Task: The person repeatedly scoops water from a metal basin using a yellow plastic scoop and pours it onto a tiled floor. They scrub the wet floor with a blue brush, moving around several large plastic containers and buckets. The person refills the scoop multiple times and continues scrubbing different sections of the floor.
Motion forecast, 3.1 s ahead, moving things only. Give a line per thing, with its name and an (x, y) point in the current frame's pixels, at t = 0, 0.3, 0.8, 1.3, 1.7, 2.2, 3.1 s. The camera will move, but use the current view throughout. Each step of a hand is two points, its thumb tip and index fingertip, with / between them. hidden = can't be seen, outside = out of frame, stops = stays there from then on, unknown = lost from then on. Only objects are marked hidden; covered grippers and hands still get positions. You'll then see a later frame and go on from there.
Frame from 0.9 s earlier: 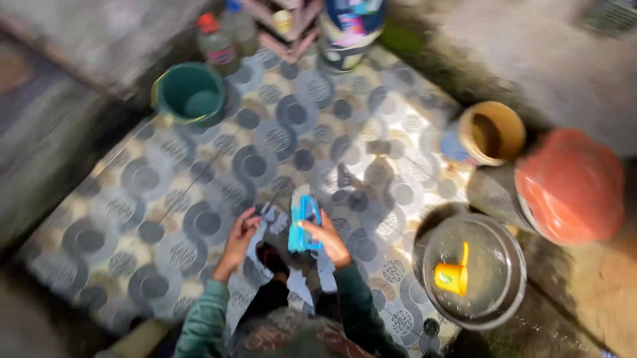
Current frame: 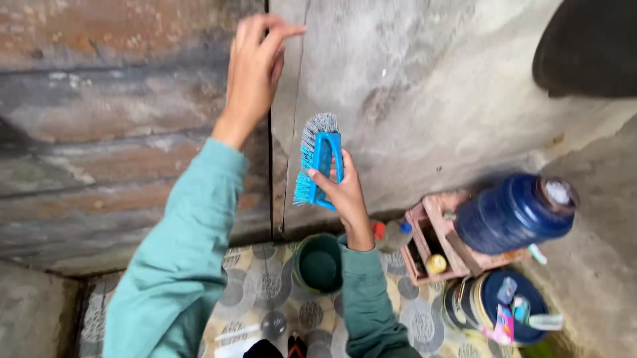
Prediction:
blue scrub brush: (320, 164) (317, 101) (321, 99) (310, 132) (292, 151) (204, 204) (66, 100)
wooden plank door: (129, 134) (129, 134) (129, 134) (155, 128) outside stops
left hand: (275, 52)/(302, 28) outside outside (277, 116)/(273, 101) (309, 183)/(309, 170) (221, 238)/(205, 227) (56, 141)/(32, 136)
right hand: (313, 170)/(327, 148) (310, 107)/(331, 91) (311, 106)/(335, 88) (305, 142)/(321, 113) (289, 166)/(299, 136) (209, 212)/(204, 190) (61, 102)/(72, 93)

